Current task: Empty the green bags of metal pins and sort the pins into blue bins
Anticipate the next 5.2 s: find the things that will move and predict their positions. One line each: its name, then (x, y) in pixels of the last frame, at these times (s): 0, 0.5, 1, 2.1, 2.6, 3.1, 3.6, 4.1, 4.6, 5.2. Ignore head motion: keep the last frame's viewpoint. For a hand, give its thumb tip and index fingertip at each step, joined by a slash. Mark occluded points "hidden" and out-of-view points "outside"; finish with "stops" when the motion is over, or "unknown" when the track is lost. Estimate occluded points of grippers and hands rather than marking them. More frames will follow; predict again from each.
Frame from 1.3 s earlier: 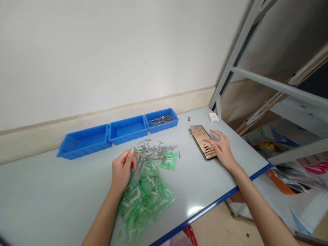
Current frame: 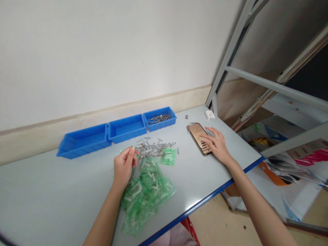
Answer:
right hand: (205, 139)/(199, 137) (215, 149)/(207, 151) (220, 145)/(211, 149) (230, 143)/(219, 148) (222, 145)/(213, 147) (217, 150)/(209, 151) (210, 143)/(203, 140) (212, 142)/(206, 139) (149, 149)/(152, 146) (143, 152)/(146, 153)

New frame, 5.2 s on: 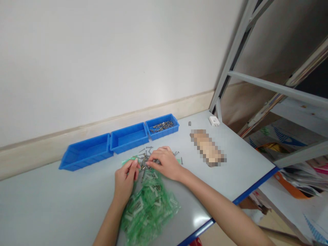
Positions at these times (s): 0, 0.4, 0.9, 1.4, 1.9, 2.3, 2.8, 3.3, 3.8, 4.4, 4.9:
small green plastic bag: (130, 161) (134, 161) (135, 159) (135, 160) (135, 159) (134, 160) (136, 161) stops
right hand: (145, 163)/(149, 164) (144, 164)/(148, 168) (146, 161)/(147, 164) (147, 159)/(148, 161) (146, 160)/(148, 162) (155, 157)/(155, 158) (226, 155)/(219, 157) (227, 155)/(217, 159) (229, 146)/(218, 138) (219, 144)/(214, 142) (220, 143)/(214, 144)

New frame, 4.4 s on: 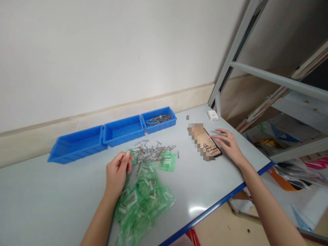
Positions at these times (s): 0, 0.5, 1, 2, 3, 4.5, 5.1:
left hand: (130, 153)/(132, 161) (131, 153)/(133, 161) (131, 154)/(134, 161) (131, 155)/(133, 162) (133, 155)/(135, 163) (132, 155)/(132, 170) (132, 155)/(134, 164)
right hand: (217, 139)/(211, 137) (217, 138)/(211, 139) (218, 138)/(212, 139) (141, 156)/(147, 156) (141, 155)/(144, 158) (141, 154)/(144, 160) (141, 153)/(143, 158)

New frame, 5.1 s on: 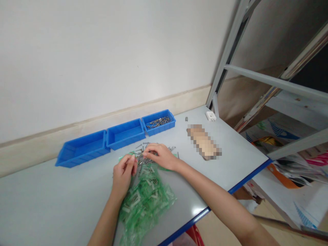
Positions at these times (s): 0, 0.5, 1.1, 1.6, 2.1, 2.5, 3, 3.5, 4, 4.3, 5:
left hand: (134, 157)/(136, 165) (135, 156)/(137, 165) (134, 156)/(136, 161) (134, 156)/(136, 162) (135, 157)/(137, 159) (135, 156)/(135, 169) (135, 157)/(134, 171) (134, 157)/(133, 172) (135, 157)/(133, 172) (135, 157)/(137, 162) (136, 157)/(137, 160)

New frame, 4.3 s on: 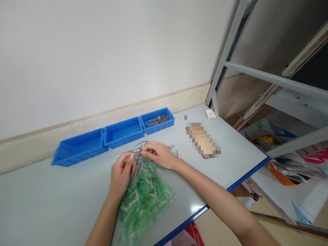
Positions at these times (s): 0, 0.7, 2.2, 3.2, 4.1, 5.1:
small green plastic bag: (127, 155) (128, 155) (131, 156) (135, 157) (131, 159) (127, 153)
metal pin: hidden (143, 154) (153, 106) hidden hidden hidden
left hand: (133, 156)/(135, 160) (134, 156)/(135, 159) (127, 156)/(128, 162) (128, 158)/(130, 160) (135, 162)/(134, 155) (141, 162)/(140, 161)
right hand: (141, 153)/(143, 156) (142, 156)/(146, 160) (156, 107)/(153, 112) (205, 135)/(212, 119) (209, 152)/(219, 127) (208, 149)/(210, 132)

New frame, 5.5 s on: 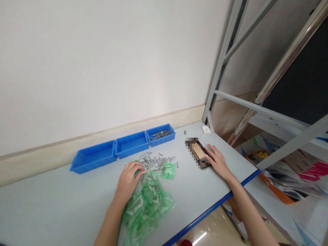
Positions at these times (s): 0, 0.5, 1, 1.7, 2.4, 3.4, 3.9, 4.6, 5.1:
left hand: (145, 170)/(144, 171) (142, 168)/(143, 169) (142, 170)/(145, 170) (142, 169)/(143, 168) (147, 174)/(147, 173) (146, 172)/(147, 170) (133, 165)/(140, 174) (135, 167)/(139, 175) (136, 170)/(137, 179)
right hand: (206, 156)/(203, 149) (207, 156)/(202, 151) (207, 157)/(202, 154) (205, 158)/(202, 153) (200, 163)/(207, 146) (156, 164)/(159, 166) (141, 162)/(143, 169) (143, 162)/(147, 169) (143, 164)/(147, 169)

